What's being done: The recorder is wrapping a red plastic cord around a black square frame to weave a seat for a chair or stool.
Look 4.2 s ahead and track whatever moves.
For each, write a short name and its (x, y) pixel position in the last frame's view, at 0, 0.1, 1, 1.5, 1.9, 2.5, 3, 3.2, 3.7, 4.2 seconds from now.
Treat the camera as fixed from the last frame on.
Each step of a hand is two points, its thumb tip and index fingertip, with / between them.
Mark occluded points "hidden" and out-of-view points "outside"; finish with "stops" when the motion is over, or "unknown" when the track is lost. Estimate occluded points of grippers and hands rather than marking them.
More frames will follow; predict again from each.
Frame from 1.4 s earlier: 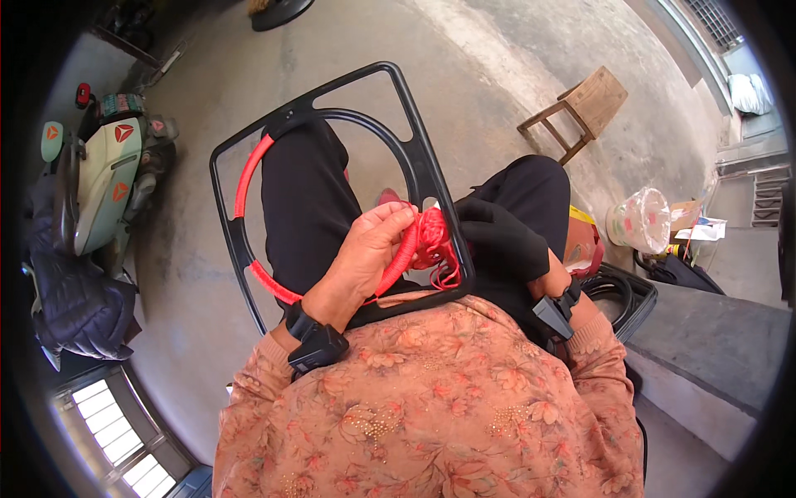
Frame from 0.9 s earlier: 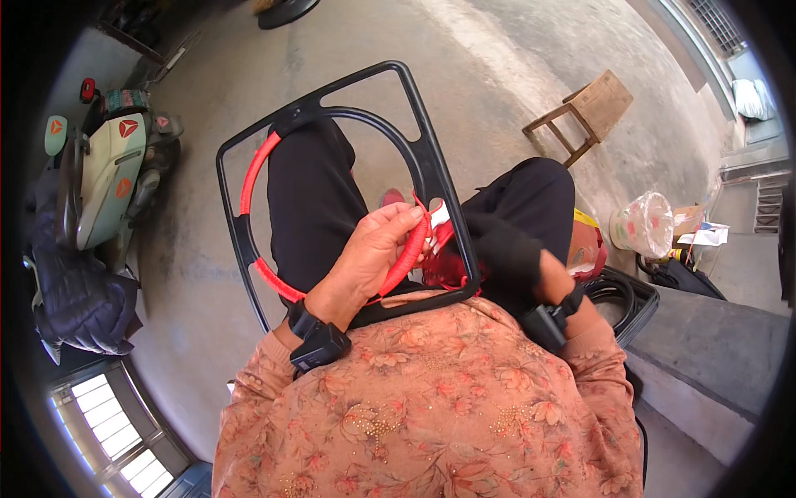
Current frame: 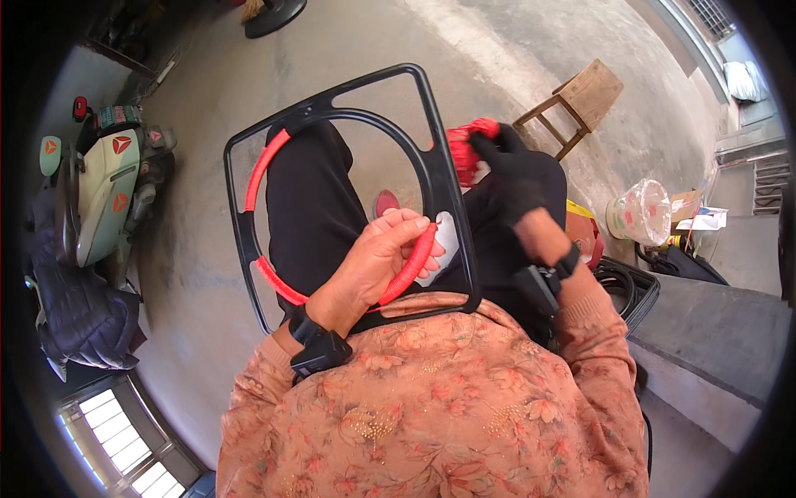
red plastic cord bundle: (465, 147) (393, 179) (422, 228) (441, 257) (569, 205) (387, 197) (422, 221) (430, 244) (488, 221) (570, 225)
left hand: (420, 218)/(424, 226) (422, 223)/(434, 229) (416, 211)/(422, 202) (413, 213)/(419, 218) (411, 207)/(423, 218) (421, 220)/(430, 226) (423, 218)/(428, 209) (416, 213)/(421, 212) (420, 213)/(432, 221) (420, 220)/(431, 229)
right hand: (476, 139)/(477, 132) (436, 152)/(424, 150) (451, 226)/(446, 214) (441, 264)/(436, 252) (576, 175)/(562, 171) (431, 155)/(412, 160) (429, 181)/(417, 175) (445, 227)/(434, 223) (501, 191)/(477, 191) (579, 184)/(560, 196)

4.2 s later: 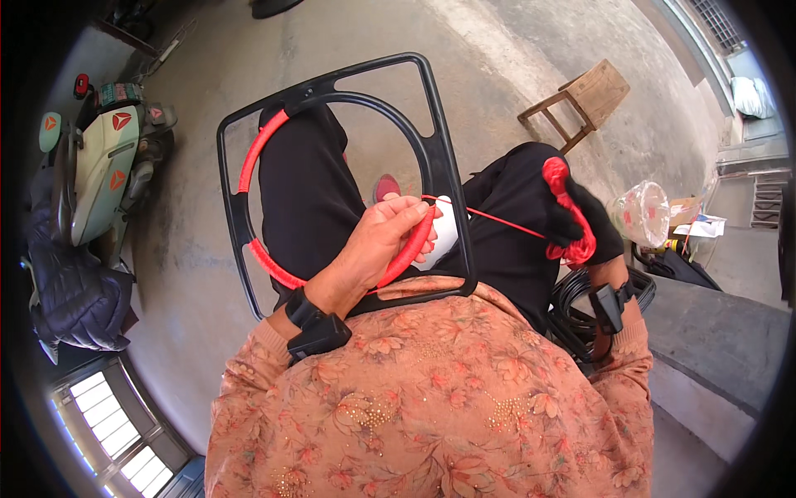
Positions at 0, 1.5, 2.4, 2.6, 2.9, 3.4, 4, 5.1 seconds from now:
red plastic cord bundle: (572, 218) (434, 209) (442, 252) (450, 257) (536, 216) (475, 144) (421, 201) (523, 206)
left hand: (422, 202)/(432, 213) (426, 200)/(432, 198) (416, 196)/(422, 203) (414, 192)/(422, 200) (411, 191)/(420, 202) (419, 193)/(424, 204) stops
right hand: (583, 178)/(564, 188) (449, 182)/(436, 180) (435, 245)/(425, 242) (445, 227)/(428, 222) (537, 196)/(527, 178) (482, 133)/(485, 130) (437, 162)/(417, 162) (537, 168)/(527, 167)

